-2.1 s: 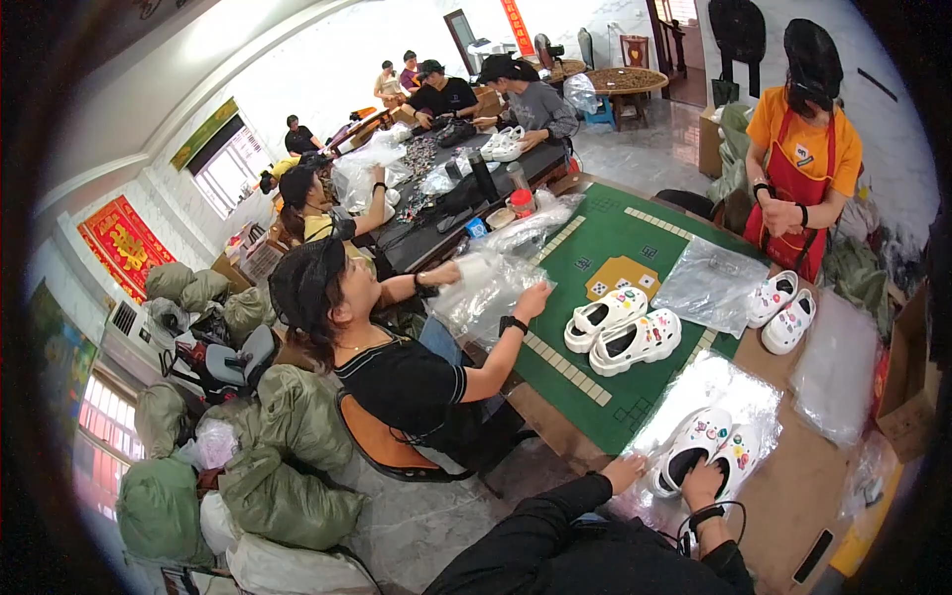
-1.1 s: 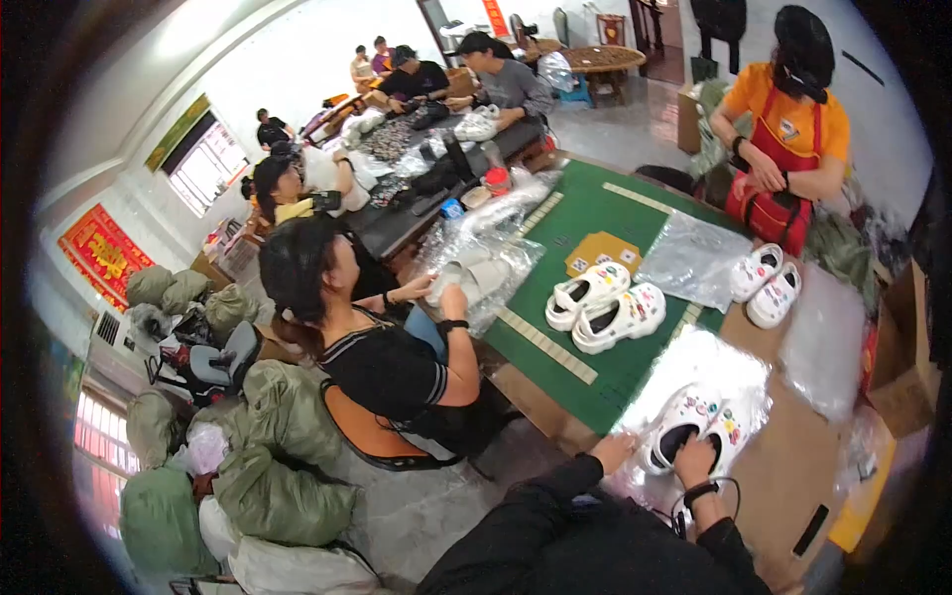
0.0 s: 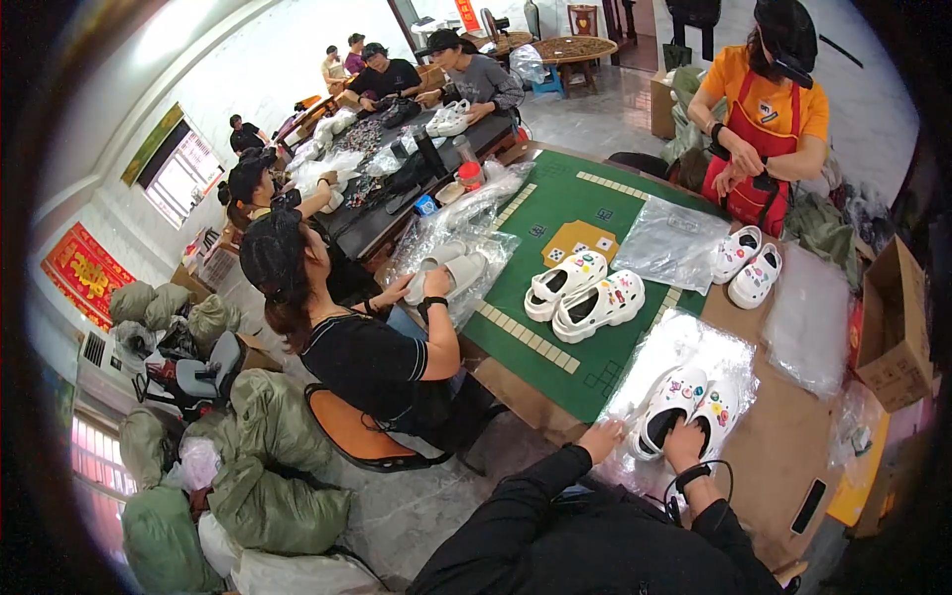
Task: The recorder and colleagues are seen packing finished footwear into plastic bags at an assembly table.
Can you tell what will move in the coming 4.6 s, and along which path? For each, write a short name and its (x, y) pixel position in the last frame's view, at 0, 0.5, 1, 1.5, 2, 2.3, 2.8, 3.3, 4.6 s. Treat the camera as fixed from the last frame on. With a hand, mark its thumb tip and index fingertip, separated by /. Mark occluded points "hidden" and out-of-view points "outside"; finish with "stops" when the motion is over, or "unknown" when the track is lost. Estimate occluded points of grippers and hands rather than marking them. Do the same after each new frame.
right hand: (671, 432)/(683, 423) (672, 432)/(685, 420) (672, 432)/(684, 421) (672, 431)/(685, 422) (672, 432)/(685, 422) (672, 431)/(685, 422) (672, 432)/(685, 421) (671, 431)/(683, 422) (702, 442)/(699, 426)

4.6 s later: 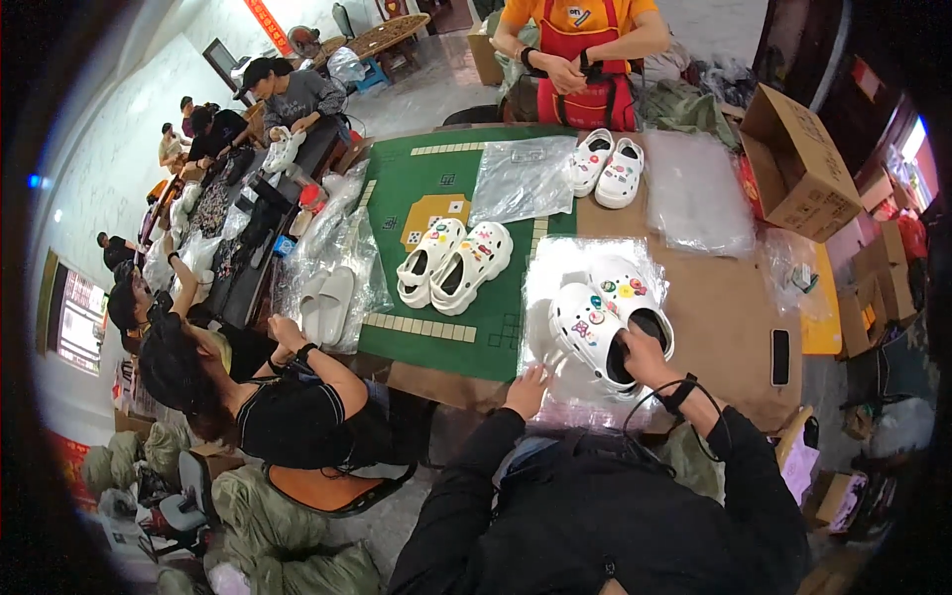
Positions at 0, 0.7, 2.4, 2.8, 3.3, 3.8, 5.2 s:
pair of white clogs with charms: (610, 321) (600, 345) (620, 349) (620, 349) (597, 343) stops
left hand: (540, 393)/(551, 375) (535, 397)/(540, 373) (608, 362)/(610, 347) (589, 364)/(587, 342) (510, 363)/(509, 346) (499, 388)/(494, 361) (504, 390)/(501, 357)
right hand: (631, 350)/(621, 337) (615, 367)/(599, 356) (528, 302)/(523, 300) (575, 315)/(568, 304) (614, 358)/(626, 350) (614, 363)/(620, 343) (627, 354)/(625, 337)

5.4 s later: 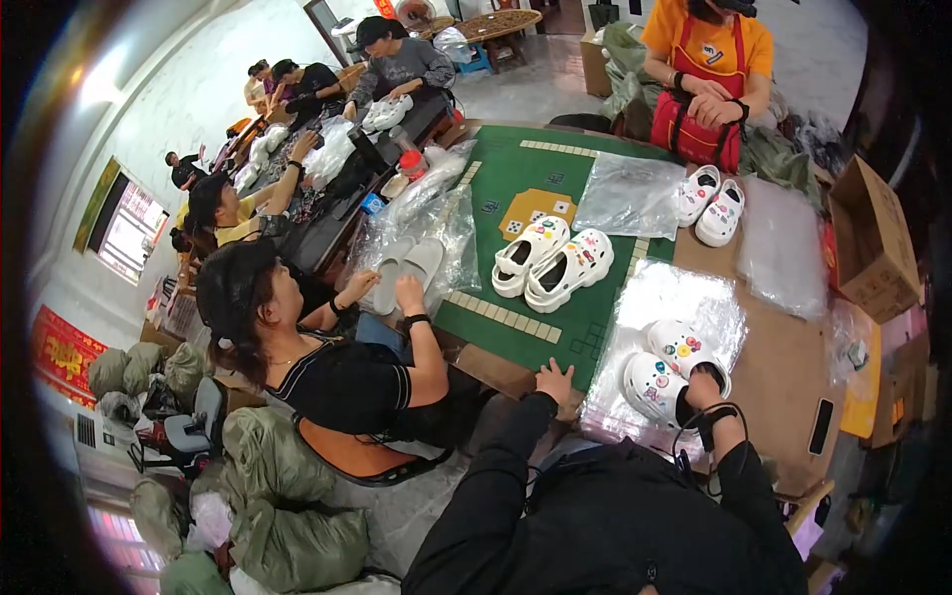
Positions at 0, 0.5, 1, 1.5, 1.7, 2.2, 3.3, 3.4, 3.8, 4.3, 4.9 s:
left hand: (564, 402)/(569, 364) (564, 401)/(569, 363) (568, 388)/(565, 366) (563, 393)/(567, 369) (564, 383)/(566, 366) (465, 257)/(422, 237) (418, 245)/(376, 239) (416, 248)/(376, 242) (409, 256)/(373, 257) (397, 250)/(402, 246) (405, 262)/(407, 255)

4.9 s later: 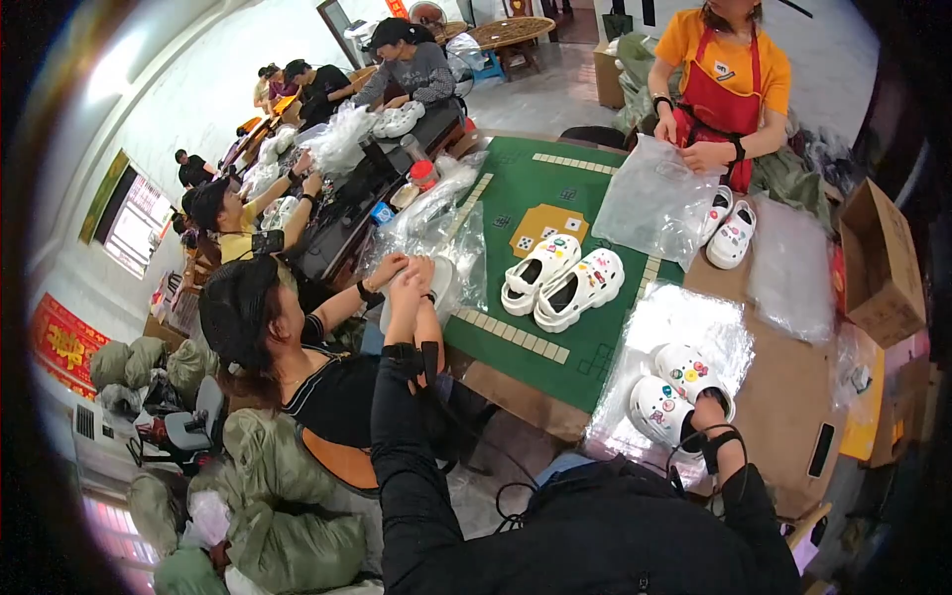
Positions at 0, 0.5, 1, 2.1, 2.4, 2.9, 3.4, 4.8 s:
pair of white clogs with charms: (678, 391) (681, 393) (683, 396) (681, 396) (681, 399) (684, 395) (691, 389) (670, 352)
bundle of translucent plastic bags: (339, 138) (339, 138) (339, 138) (339, 138) (339, 138) (339, 138) (339, 138) (460, 163)
left hand: (418, 275)/(421, 268) (437, 268)/(435, 259) (447, 264)/(445, 256) (455, 273)/(449, 262) (467, 270)/(460, 258) (497, 278)/(493, 267) (517, 305)/(514, 292) (490, 401)/(498, 399)
right hand: (697, 412)/(699, 398) (696, 414)/(700, 398) (697, 417)/(701, 400) (696, 415)/(700, 400) (697, 419)/(700, 404) (700, 417)/(702, 410) (689, 397)/(696, 400) (513, 210)/(515, 230)

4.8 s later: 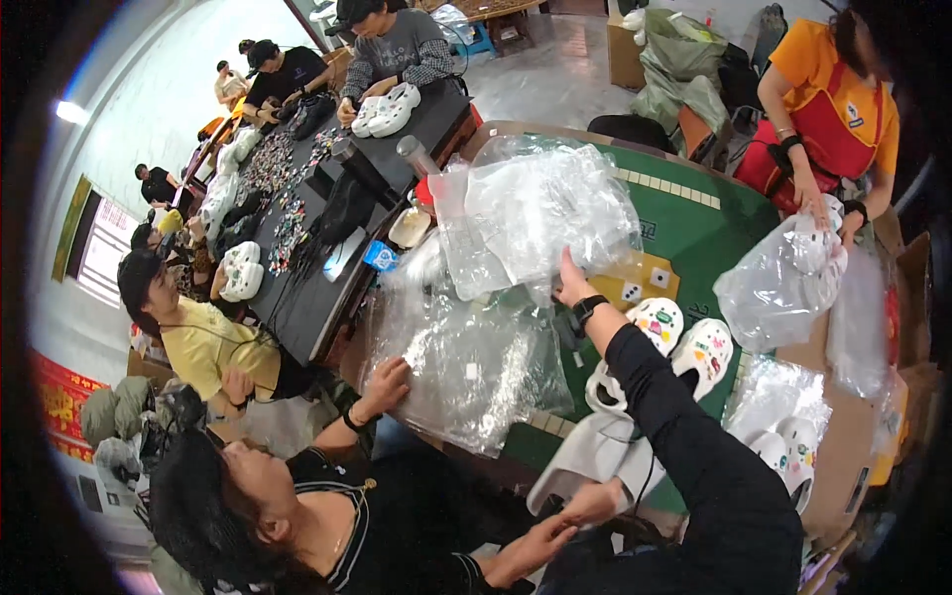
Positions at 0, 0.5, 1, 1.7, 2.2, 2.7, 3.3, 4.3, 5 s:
bundle of translucent plastic bags: (535, 216) (534, 200) (554, 165) (528, 138) (549, 181) (711, 229) (787, 381) (757, 349) (716, 352)
left hand: (577, 528)/(582, 517) (553, 524)/(550, 502) (552, 519)/(554, 508) (560, 520)/(565, 509) (559, 481)/(563, 467) (624, 454)/(628, 417) (738, 398)/(734, 374) (753, 379)/(735, 372) (684, 381)/(667, 350)
right hand: (567, 246)/(563, 268) (556, 223)/(555, 230) (578, 181)/(576, 171) (555, 168)/(559, 166) (583, 181)/(592, 178) (731, 308)/(728, 292) (753, 441)/(779, 391) (777, 354)/(769, 344) (822, 242)/(809, 227)

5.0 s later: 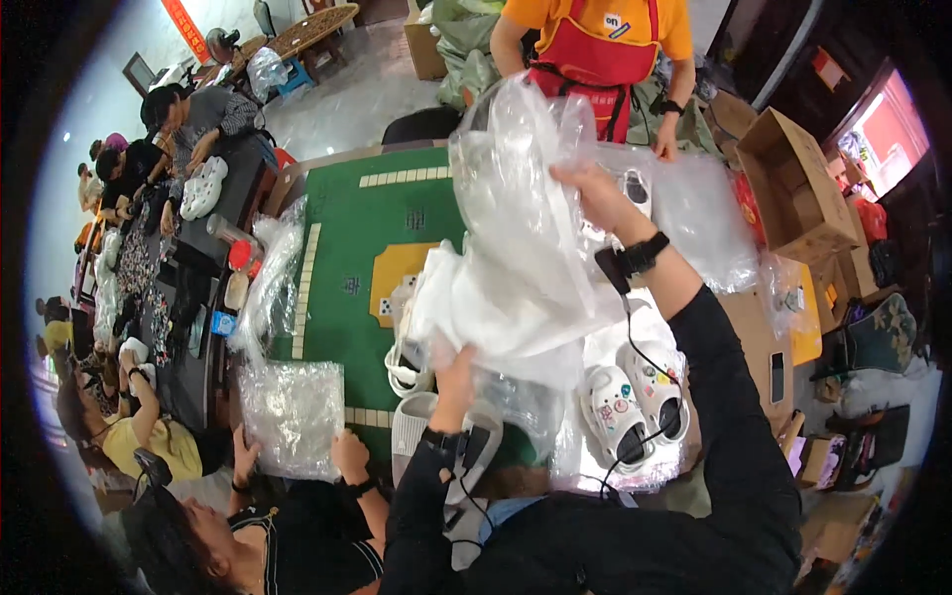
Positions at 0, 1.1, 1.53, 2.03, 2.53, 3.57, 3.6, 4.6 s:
pair of white clogs with charms: (635, 402) (635, 402) (635, 402) (635, 402) (635, 402) (635, 402) (635, 402) (763, 389)
bundle of translucent plastic bags: (498, 312) (475, 366) (489, 346) (568, 339) (680, 288) (740, 256) stops
clear plastic bag: (516, 156) (489, 199) stops
frosted plastic bag with printed label: hidden hidden hidden hidden (531, 357) (557, 392) (555, 397) (652, 369)
left hand: (472, 349)/(452, 325) (430, 403)/(412, 379) (467, 377)/(441, 342) (481, 373)/(459, 320) (562, 394)/(577, 368) (506, 436)/(499, 415) (498, 434)/(491, 415) (592, 388)/(591, 365)
right hand: (555, 171)/(542, 162) (541, 231)/(542, 215) (552, 363)/(544, 335) (639, 345)/(623, 330) (784, 329)/(753, 299) (576, 487)/(570, 478) (597, 482)/(598, 474) (737, 400)/(732, 387)

